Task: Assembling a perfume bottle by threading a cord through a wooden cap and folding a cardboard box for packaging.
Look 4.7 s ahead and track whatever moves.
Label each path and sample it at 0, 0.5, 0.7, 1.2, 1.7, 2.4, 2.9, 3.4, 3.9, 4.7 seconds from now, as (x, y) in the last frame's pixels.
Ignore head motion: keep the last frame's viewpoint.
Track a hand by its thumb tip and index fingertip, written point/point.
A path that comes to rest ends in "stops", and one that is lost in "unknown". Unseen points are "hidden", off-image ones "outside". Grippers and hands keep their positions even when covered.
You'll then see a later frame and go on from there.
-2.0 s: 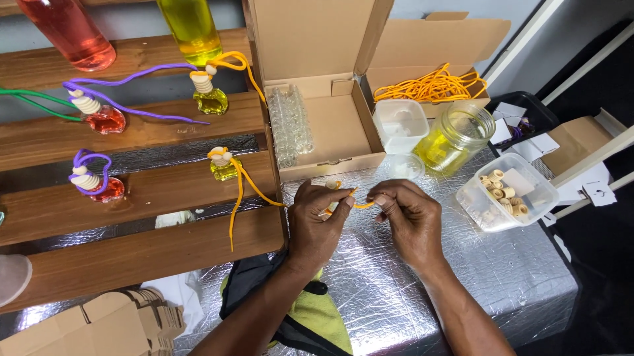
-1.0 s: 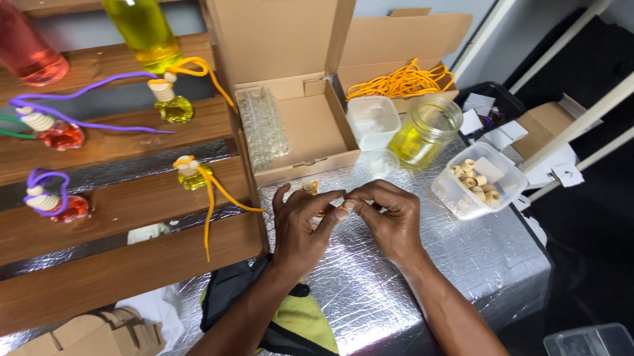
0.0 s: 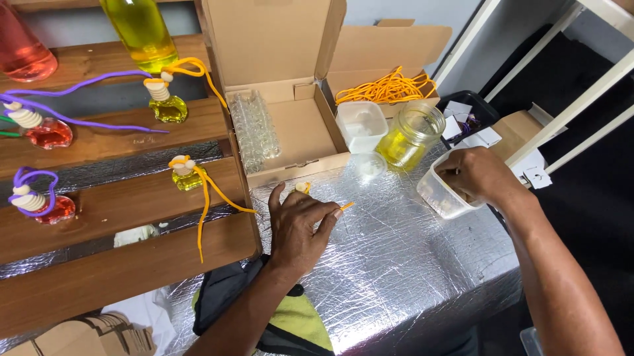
orange cord: (344, 208) (344, 207) (345, 207) (339, 205) (343, 217) (328, 225) (304, 192) (340, 212) (345, 216) (345, 215)
left hand: (340, 211)/(340, 213) (340, 211)/(340, 212) (340, 211)/(340, 213) (334, 211)/(337, 208) (340, 222)/(343, 220) (338, 225)/(343, 226) (337, 217)/(343, 215) (339, 215)/(341, 211) (340, 218)/(346, 212) (340, 216)/(340, 216)
right hand: (440, 176)/(435, 170) (452, 181)/(451, 189) (453, 188)/(442, 175) (361, 220)/(351, 209) (357, 216)/(358, 206) (349, 222)/(351, 211) (348, 217)/(349, 208) (360, 214)/(358, 199) (353, 216)/(352, 215) (356, 206)/(350, 208)

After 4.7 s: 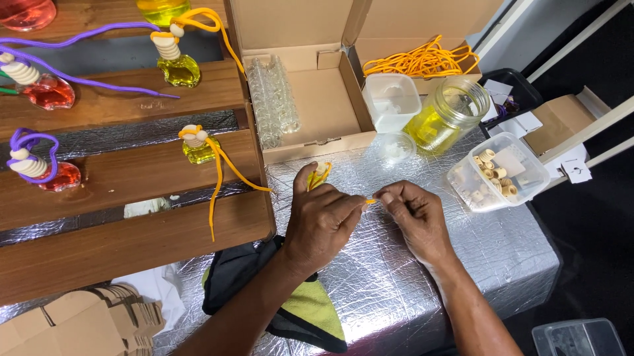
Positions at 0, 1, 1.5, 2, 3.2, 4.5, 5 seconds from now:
small yellow perfume bottle with wooden cap: (316, 177) (316, 177) (316, 177) (316, 177) (316, 177) (346, 211) (362, 213)
orange cord: (369, 202) (370, 202) (373, 204) (371, 205) (374, 207) (449, 205) (402, 212)
small wooden bead: (377, 198) (383, 199) (381, 203) (378, 205) (380, 207) (362, 200) (372, 212)
left hand: (364, 202)/(365, 202) (364, 202)/(365, 203) (367, 204)/(368, 204) (364, 203)/(365, 205) (374, 206)/(377, 202) (360, 205)/(365, 199) (364, 216)/(374, 204)
right hand: (381, 192)/(375, 194) (387, 198)/(378, 189) (382, 206)/(378, 196) (377, 208)/(375, 200) (384, 207)/(384, 207) (541, 212)/(542, 213) (377, 222)/(379, 208)

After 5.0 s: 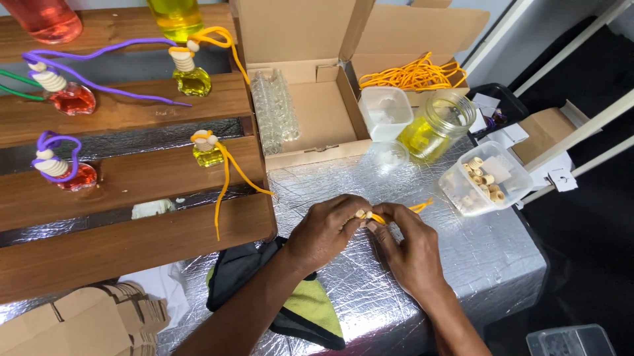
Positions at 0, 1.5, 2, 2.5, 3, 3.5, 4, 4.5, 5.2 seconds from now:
small yellow perfume bottle with wooden cap: (359, 216) (356, 206) (347, 187) (342, 175) stops
orange cord: (396, 215) (382, 216) (358, 190) (361, 180) (355, 170) stops
small wooden bead: (369, 215) (364, 204) (349, 178) (348, 169) (348, 167) (348, 167) (348, 167) (348, 167) hidden
small foldable cardboard box: (74, 323) (74, 323) (74, 323) (74, 323) (74, 323) (74, 323) (30, 349) outside (415, 229)
left hand: (361, 220)/(370, 208) (362, 208)/(365, 200) (355, 197)/(348, 181) (265, 292)/(251, 250) (138, 343)/(93, 312) outside/(80, 323) (107, 351)/(106, 338) (120, 328)/(121, 324) (402, 335)/(397, 283)
right hand: (373, 224)/(375, 212) (366, 227)/(366, 199) (339, 192)/(346, 179) (348, 185)/(351, 176) (354, 189)/(366, 163) (365, 182)/(372, 168) (366, 182)/(372, 170) (368, 184)/(367, 178) (382, 207)/(369, 193)

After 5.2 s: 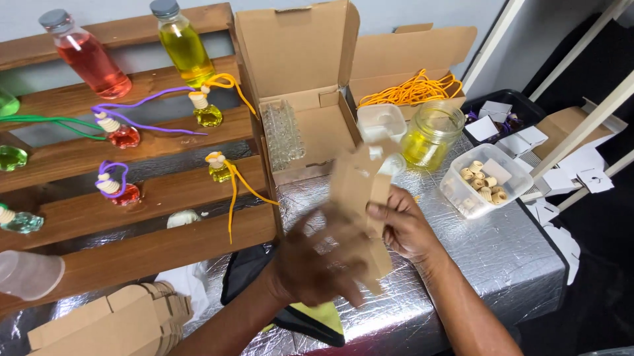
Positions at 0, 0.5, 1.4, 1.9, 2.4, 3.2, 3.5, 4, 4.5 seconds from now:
small foldable cardboard box: (359, 213) (330, 212) (334, 233) (337, 240) (341, 234) (334, 234) (335, 235) (330, 237) (328, 237)
left hand: (362, 308)/(364, 267) (310, 195)/(313, 167) (329, 215)/(334, 197) (321, 203)/(328, 194) (315, 199)/(319, 183) (330, 211)/(327, 193) (331, 211)/(329, 198) (329, 208)/(326, 198) (322, 205)/(322, 188)
right hand: (368, 208)/(357, 197) (352, 209)/(352, 197) (363, 187)/(353, 186) (388, 177)/(355, 173) (394, 187)/(383, 187) (387, 190)/(365, 204) (378, 190)/(364, 204) (356, 199)/(357, 190) (349, 198)/(343, 187)

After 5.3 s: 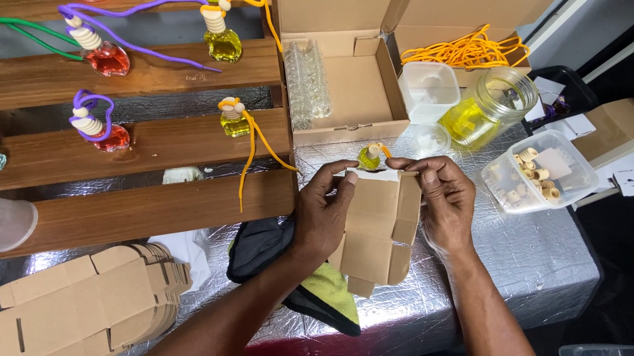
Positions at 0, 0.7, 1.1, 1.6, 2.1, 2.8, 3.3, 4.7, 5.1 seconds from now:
small foldable cardboard box: (374, 229) (374, 232) (375, 233) (375, 228) (378, 227) (385, 220) (379, 210) (382, 206) (391, 224)
left hand: (347, 177)/(352, 165) (354, 180)/(359, 169) (354, 179)/(363, 161) (351, 175)/(355, 161) (354, 178)/(356, 164) (366, 186)/(359, 175) (342, 175)/(350, 158) (349, 208)/(358, 180) (357, 211)/(363, 190)
right hand: (429, 166)/(411, 172) (413, 173)/(407, 171) (411, 174)/(391, 170) (411, 194)/(394, 153) (389, 210)/(391, 161) (374, 212)/(388, 145) (389, 223)/(417, 164) (352, 247)/(395, 172) (386, 165)/(374, 135)

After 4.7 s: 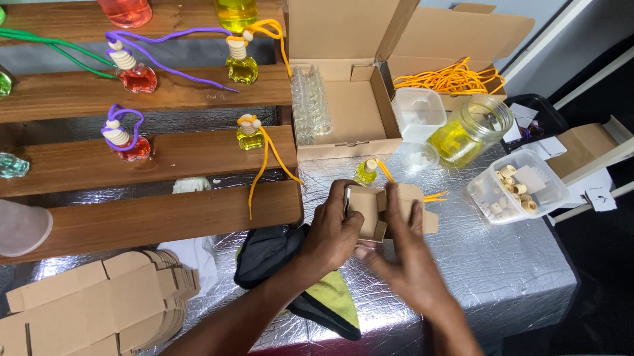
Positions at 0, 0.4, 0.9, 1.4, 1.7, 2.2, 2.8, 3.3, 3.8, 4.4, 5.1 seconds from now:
small yellow perfume bottle with wooden cap: (368, 172) (368, 172) (406, 151) (370, 218) (364, 219) (370, 214) (363, 210) (355, 207) (356, 206) (354, 203) (350, 201)
orange cord: (388, 175) (388, 175) (422, 181) (403, 188) (392, 192) (371, 200) (382, 209) (395, 205) (360, 186) (362, 183) (365, 190)
small foldable cardboard box: (381, 214) (389, 231) (389, 224) (382, 223) (369, 219) (377, 217) (379, 209) (380, 208) (381, 203) stops
left hand: (351, 216)/(359, 191) (359, 219)/(364, 200) (358, 204)/(361, 194) (356, 192)/(360, 190) (355, 188)/(364, 187) (373, 217)/(362, 189) (373, 216)/(371, 186) (357, 205)/(354, 183) (364, 204)/(359, 180) (358, 203)/(352, 179) (362, 202)/(352, 181)
right hand: (355, 251)/(393, 183) (385, 177)/(374, 150) (410, 157)/(411, 142) (377, 215)/(379, 208) (366, 203)/(374, 208) (382, 201)/(372, 204) (383, 225)/(372, 206) (418, 225)/(412, 213) (370, 201)/(370, 198) (371, 205)/(364, 202) (379, 236)/(373, 223)

